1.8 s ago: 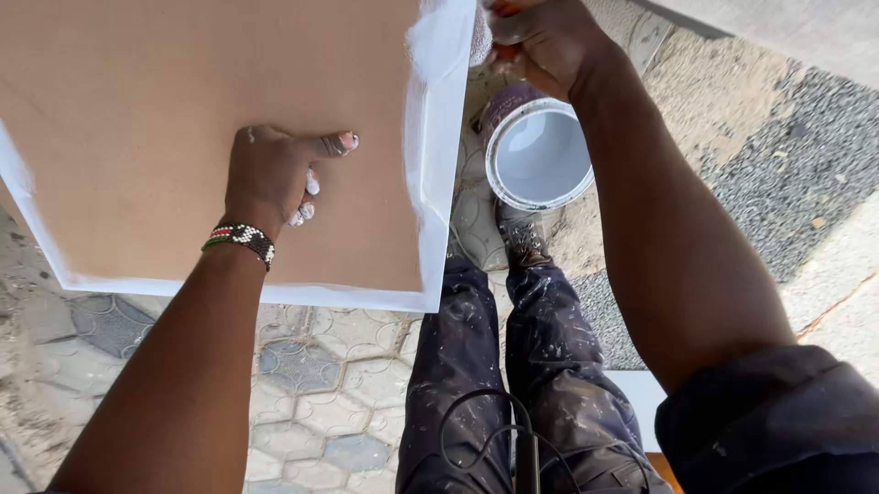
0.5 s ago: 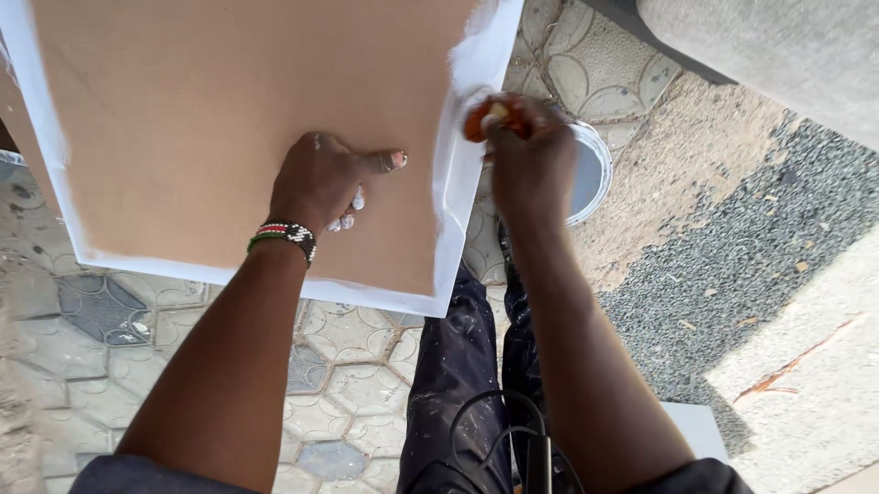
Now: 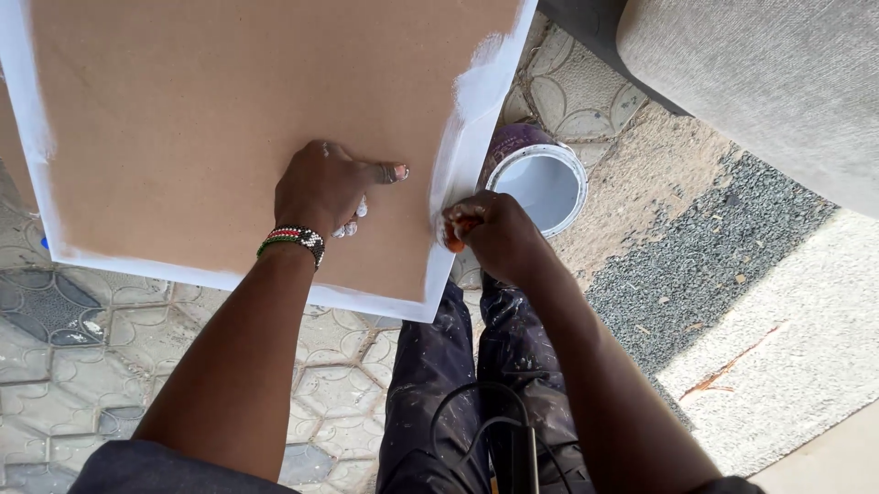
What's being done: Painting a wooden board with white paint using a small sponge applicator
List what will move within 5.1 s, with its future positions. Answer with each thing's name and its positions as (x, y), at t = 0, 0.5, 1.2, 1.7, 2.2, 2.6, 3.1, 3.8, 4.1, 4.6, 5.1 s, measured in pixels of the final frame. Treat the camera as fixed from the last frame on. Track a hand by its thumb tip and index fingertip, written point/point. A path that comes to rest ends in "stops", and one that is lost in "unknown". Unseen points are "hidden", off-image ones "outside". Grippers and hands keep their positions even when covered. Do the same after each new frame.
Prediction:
small orange-handled paint applicator: (456, 228) (462, 223) (523, 127) (472, 218) (540, 215) (537, 174) (532, 200) (515, 236) (518, 229) (521, 181) (477, 217)
left hand: (398, 176)/(365, 209) (402, 177)/(368, 210) (401, 176)/(357, 207) (388, 178)/(367, 204) (535, 301)/(534, 315) (514, 279)/(511, 278) (495, 261)/(487, 245) (473, 252)/(478, 234) (480, 259)/(484, 238) (488, 299)/(491, 301) (425, 191)/(398, 193)
right hand: (455, 232)/(442, 220) (455, 230)/(461, 219) (518, 125)/(526, 131) (477, 240)/(486, 227) (534, 225)/(537, 220) (536, 177)/(541, 186) (545, 193)/(549, 197) (520, 218)/(518, 222) (522, 215)/(519, 219) (523, 196)/(520, 169) (483, 225)/(466, 214)

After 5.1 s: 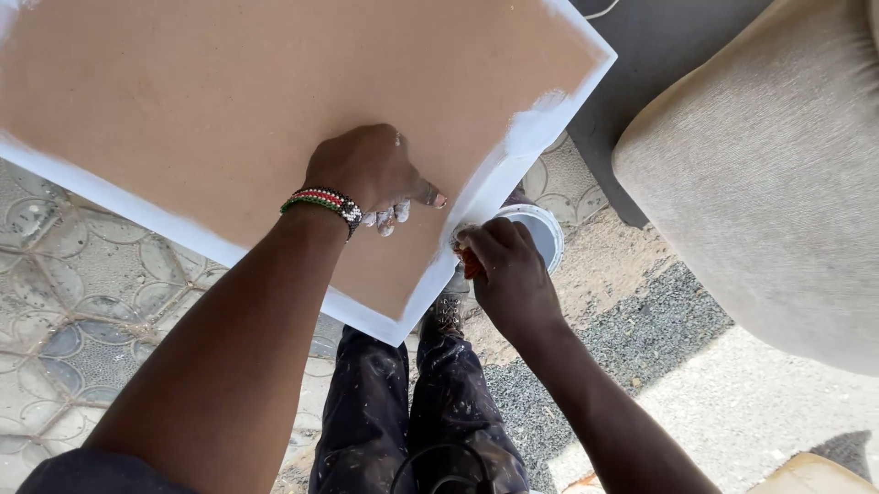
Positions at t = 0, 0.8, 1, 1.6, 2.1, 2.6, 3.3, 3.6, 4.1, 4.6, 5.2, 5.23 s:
small orange-handled paint applicator: (467, 251) (549, 180) (577, 185) (472, 267) (462, 268) (455, 275) (477, 258) (453, 275) (432, 287) (478, 203) (572, 90) (561, 99)
left hand: (435, 209)/(398, 202) (419, 205)/(387, 218) (418, 207)/(389, 223) (415, 204)/(389, 210) (418, 207)/(386, 224) (429, 209)/(387, 222) (412, 204)/(386, 232) (431, 211)/(391, 226) (432, 209)/(389, 229) (432, 212)/(390, 226) (441, 206)/(401, 221) (441, 206)/(399, 220)
right hand: (470, 260)/(457, 245) (537, 175)/(555, 182) (563, 181)/(590, 185) (463, 281)/(479, 266) (452, 281)/(462, 276) (455, 277)/(460, 261) (473, 259)/(473, 243) (460, 282)/(444, 266) (439, 262)/(427, 264) (490, 191)/(480, 180) (573, 87)/(587, 85) (550, 112)/(564, 111)

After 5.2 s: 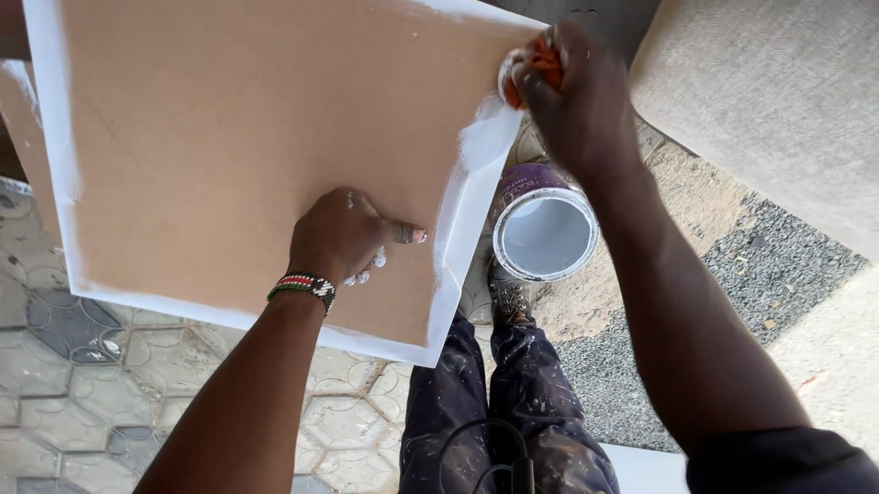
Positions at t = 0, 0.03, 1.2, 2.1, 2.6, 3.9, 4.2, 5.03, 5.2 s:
small orange-handled paint applicator: (526, 74) (519, 86) (449, 258) (555, 300) (541, 229) (536, 265) (541, 268) (173, 168) (126, 127)
left hand: (424, 231)/(386, 257) (424, 230)/(384, 256) (388, 230)/(385, 250) (490, 369)/(504, 369) (512, 342)/(507, 311) (491, 319)/(493, 290) (488, 308)/(498, 288) (135, 304)/(152, 297) (216, 302)/(241, 327)
right hand: (525, 71)/(542, 62) (511, 103)/(527, 97) (449, 268)/(457, 261) (550, 300)/(561, 290) (539, 233)/(535, 238) (544, 250)/(549, 249) (538, 250)/(545, 253) (189, 165)/(156, 154) (130, 121)/(111, 112)

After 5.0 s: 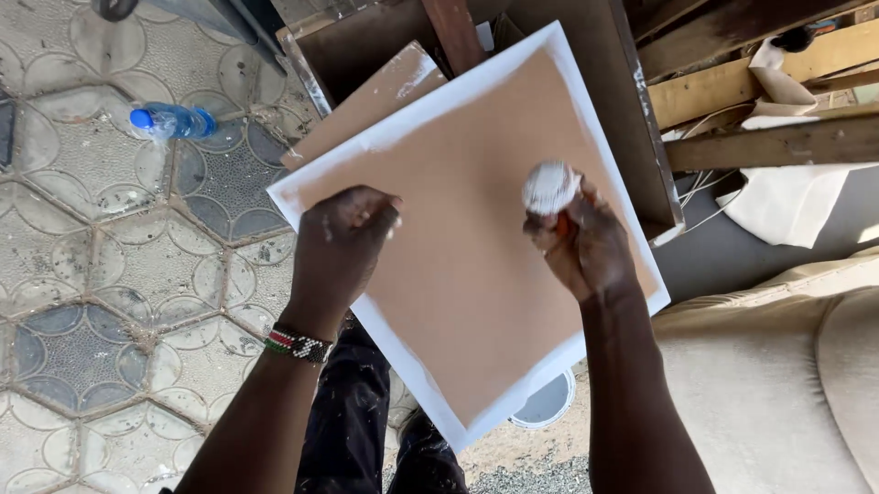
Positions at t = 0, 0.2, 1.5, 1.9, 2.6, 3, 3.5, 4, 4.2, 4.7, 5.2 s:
small orange-handled paint applicator: (552, 195) (518, 138) (588, 77) (583, 87) (407, 213) (594, 160) (583, 107) (570, 110) (424, 204) (602, 365) (534, 348)
left hand: (402, 222)/(403, 223) (415, 258)/(399, 286) (423, 256)/(394, 288) (423, 258)/(384, 291) (412, 262)/(395, 282) (433, 256)/(415, 286) (433, 255)/(415, 290) (435, 257)/(416, 291) (425, 262)/(412, 280) (567, 437)/(530, 469) (530, 383)/(515, 362)
right hand: (563, 202)/(564, 186) (526, 141)/(528, 130) (580, 69)/(588, 77) (572, 106)/(571, 96) (402, 214)/(403, 208) (597, 161)/(589, 151) (579, 107)/(587, 97) (570, 99)/(566, 102) (423, 205)/(423, 201) (604, 367)/(625, 351) (528, 349)/(528, 352)

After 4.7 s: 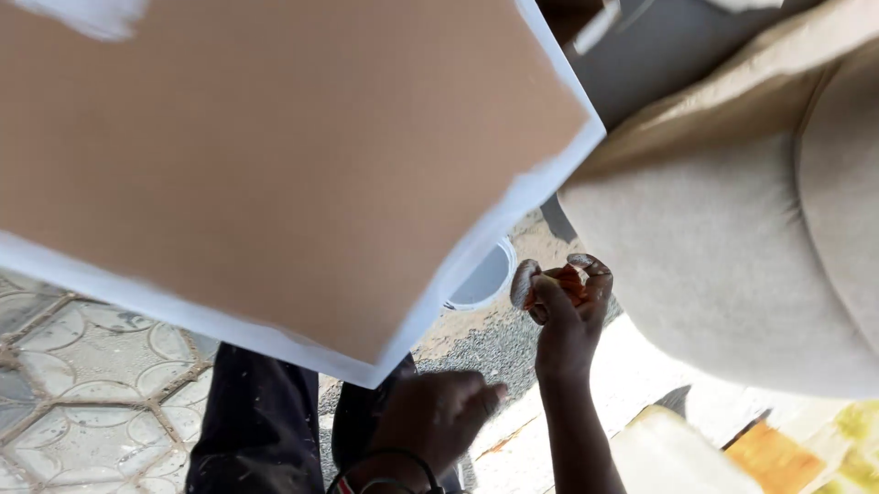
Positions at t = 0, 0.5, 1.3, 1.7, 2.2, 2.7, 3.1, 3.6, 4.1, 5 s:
small orange-handled paint applicator: (543, 285) (485, 249) (470, 262) (468, 281) (514, 293) (452, 136) (298, 88) outside (222, 155) (223, 132)
left hand: (502, 384)/(466, 422) (473, 305)/(457, 280) (440, 320)/(436, 310) (443, 312)/(446, 310) (458, 313)/(459, 285) (377, 345)/(386, 310) (281, 267)/(257, 251) (351, 270)/(302, 199) (342, 270)/(349, 267) (352, 264)/(331, 210)
right hand: (545, 288)/(571, 263) (479, 253)/(480, 254) (483, 265)/(482, 261) (475, 270)/(475, 267) (524, 284)/(511, 273) (479, 139)/(466, 106) (304, 104)/(282, 74) (370, 3)/(356, 7) (231, 169)/(206, 150) (241, 137)/(232, 110)

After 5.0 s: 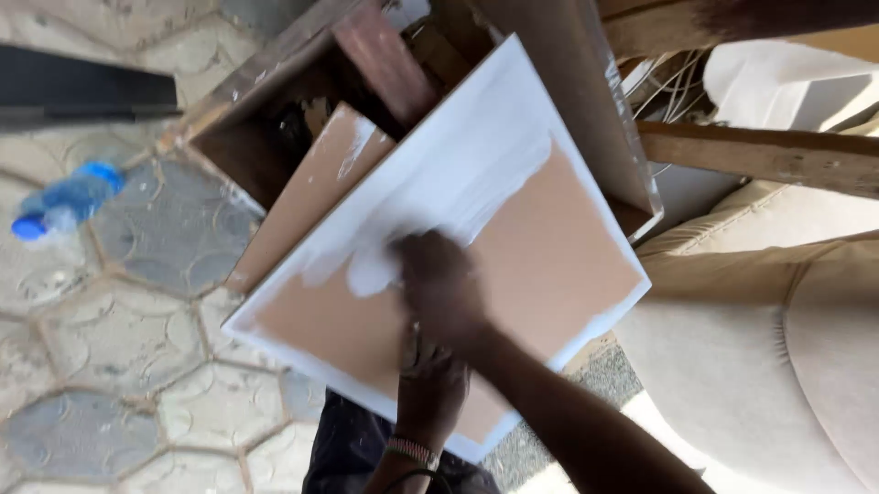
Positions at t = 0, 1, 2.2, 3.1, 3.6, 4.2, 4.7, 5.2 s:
small orange-handled paint applicator: (398, 254) (553, 164) (520, 334) (510, 357) (534, 372) (595, 286) (585, 262) (498, 337)
left hand: (476, 357)/(466, 313) (484, 340)/(477, 329) (522, 406)/(507, 379) (522, 390)/(506, 369) (533, 403)/(519, 378) (494, 386)/(494, 419) (462, 364)/(470, 374) (448, 362)/(462, 359)
right hand: (416, 259)/(404, 236) (545, 173)/(537, 182) (513, 336)/(520, 334) (520, 354)/(520, 349) (543, 362)/(543, 363) (614, 294)/(605, 271) (568, 270)/(571, 266) (517, 335)/(511, 324)

